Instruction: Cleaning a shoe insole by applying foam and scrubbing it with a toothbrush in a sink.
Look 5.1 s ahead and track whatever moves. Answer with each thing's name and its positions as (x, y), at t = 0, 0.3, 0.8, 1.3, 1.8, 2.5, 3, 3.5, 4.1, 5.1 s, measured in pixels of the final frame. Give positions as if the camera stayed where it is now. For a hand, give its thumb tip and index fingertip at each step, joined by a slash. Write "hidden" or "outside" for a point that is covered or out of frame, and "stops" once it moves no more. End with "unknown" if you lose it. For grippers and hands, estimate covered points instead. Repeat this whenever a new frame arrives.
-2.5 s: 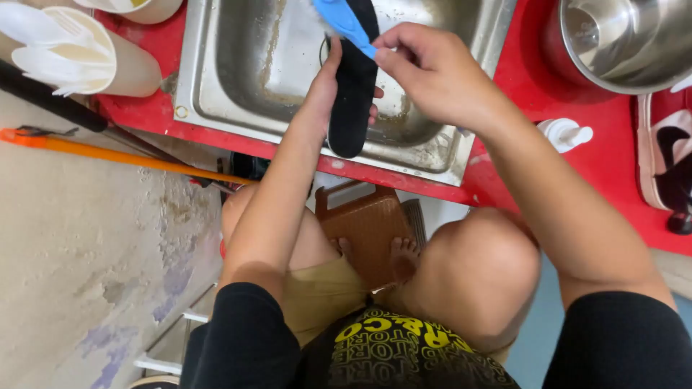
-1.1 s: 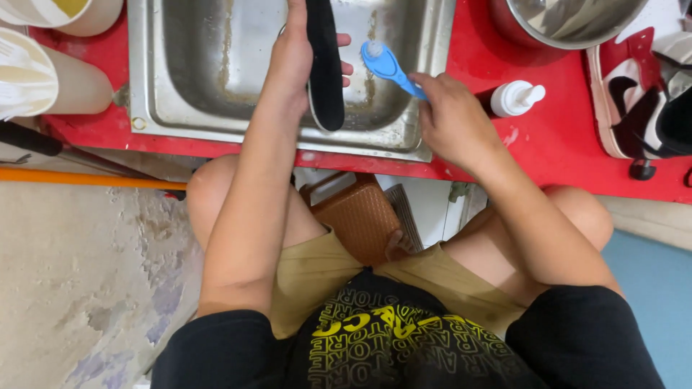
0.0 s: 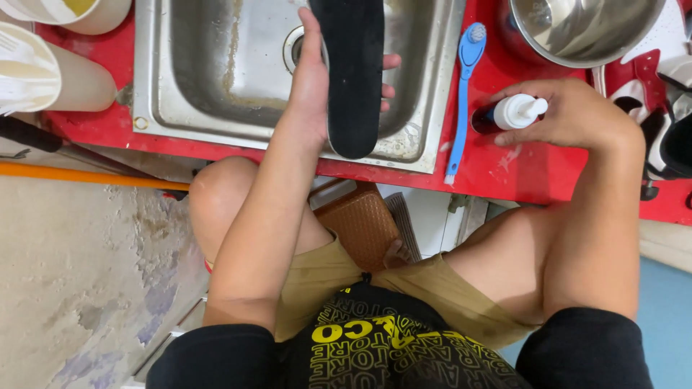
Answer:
black shoe insole: (354, 54) (370, 53) (382, 53) (403, 53) (391, 59) (422, 81) (386, 56) (360, 46) (325, 32) (349, 20)
blue toothbrush-style brush: (463, 99) (463, 99) (463, 99) (463, 99) (463, 99) (463, 99) (463, 99) (463, 99) (393, 113) (405, 34)
black foam bottle with white pump: (508, 113) (559, 74) (471, 81) (453, 90) (455, 106) (492, 71) (524, 99) (535, 109) stops
left hand: (298, 11)/(388, 37) (320, 7)/(407, 54) (380, 51)/(386, 60) (394, 56)/(412, 53) (348, 22)/(422, 63) (381, 43)/(432, 128) (344, 23)/(410, 78) (311, 15)/(392, 47) (281, 7)/(352, 19) (316, 16)/(363, 40)
right hand: (501, 145)/(488, 105) (527, 93)/(574, 53) (433, 84)/(455, 55) (414, 97)/(441, 72) (454, 60)/(458, 68) (509, 13)/(523, 32) (508, 113)/(547, 74) (466, 116)/(474, 87) (408, 129)/(384, 98) (385, 38)/(397, 28)

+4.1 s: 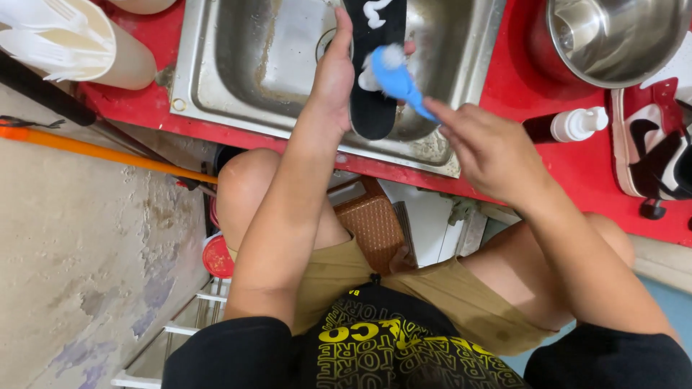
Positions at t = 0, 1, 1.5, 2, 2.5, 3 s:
black shoe insole: (376, 35) (401, 26) (410, 27) (411, 38) (404, 40) (402, 42)
blue toothbrush-style brush: (435, 117) (449, 45) (473, 7) (463, 36) (454, 61) (447, 67)
left hand: (339, 7)/(403, 26) (373, 19)/(408, 47) (368, 7)/(426, 46) (356, 5)/(423, 60) (370, 13)/(402, 59) (379, 18)/(381, 25)
right hand: (447, 133)/(429, 101) (429, 47)/(441, 38) (433, 29)/(444, 30) unknown

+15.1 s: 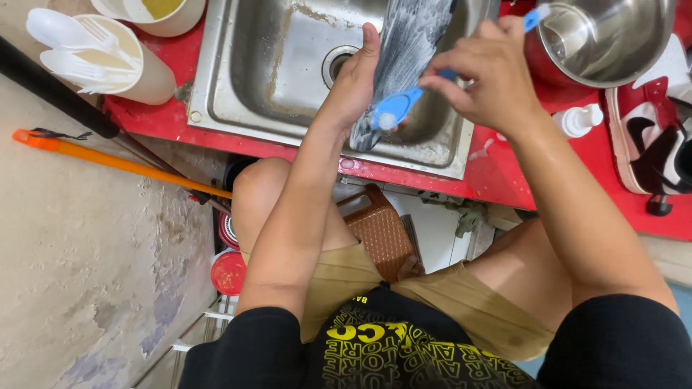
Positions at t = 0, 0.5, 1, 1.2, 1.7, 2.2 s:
blue toothbrush-style brush: (456, 70) (445, 69) (450, 69) (476, 45) hidden hidden
left hand: (370, 31)/(378, 39) (371, 27)/(434, 62) (376, 31)/(379, 39) (377, 28)/(382, 39) (369, 31)/(386, 45) (369, 28)/(392, 49)
right hand: (436, 55)/(451, 54) (429, 49)/(444, 48) (435, 49)/(448, 47) (457, 38)/(466, 37) unknown

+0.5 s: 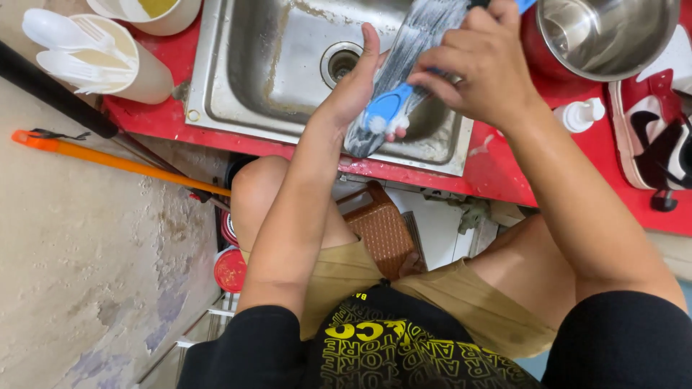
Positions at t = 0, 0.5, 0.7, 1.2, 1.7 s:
blue toothbrush-style brush: (446, 65) (451, 65) (477, 40) hidden hidden
left hand: (368, 23)/(434, 58) (374, 28)/(379, 35) (375, 24)/(382, 35) (367, 28)/(386, 41) (367, 25)/(392, 46)
right hand: (429, 45)/(445, 44) (436, 45)/(449, 43) (458, 34)/(467, 33) unknown

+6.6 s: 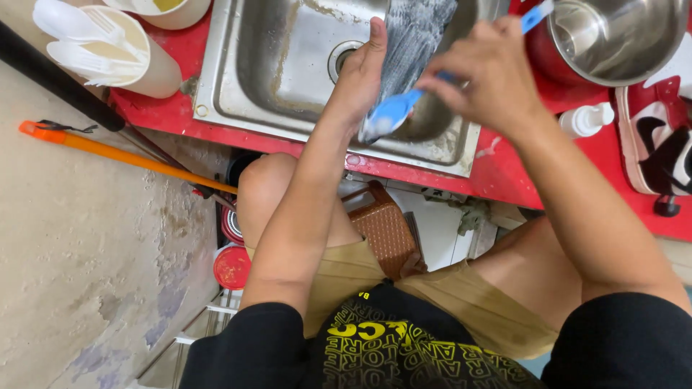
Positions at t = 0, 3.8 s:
blue toothbrush-style brush: (454, 73) (479, 22)
left hand: (378, 23)/(386, 31) (381, 18)/(368, 68)

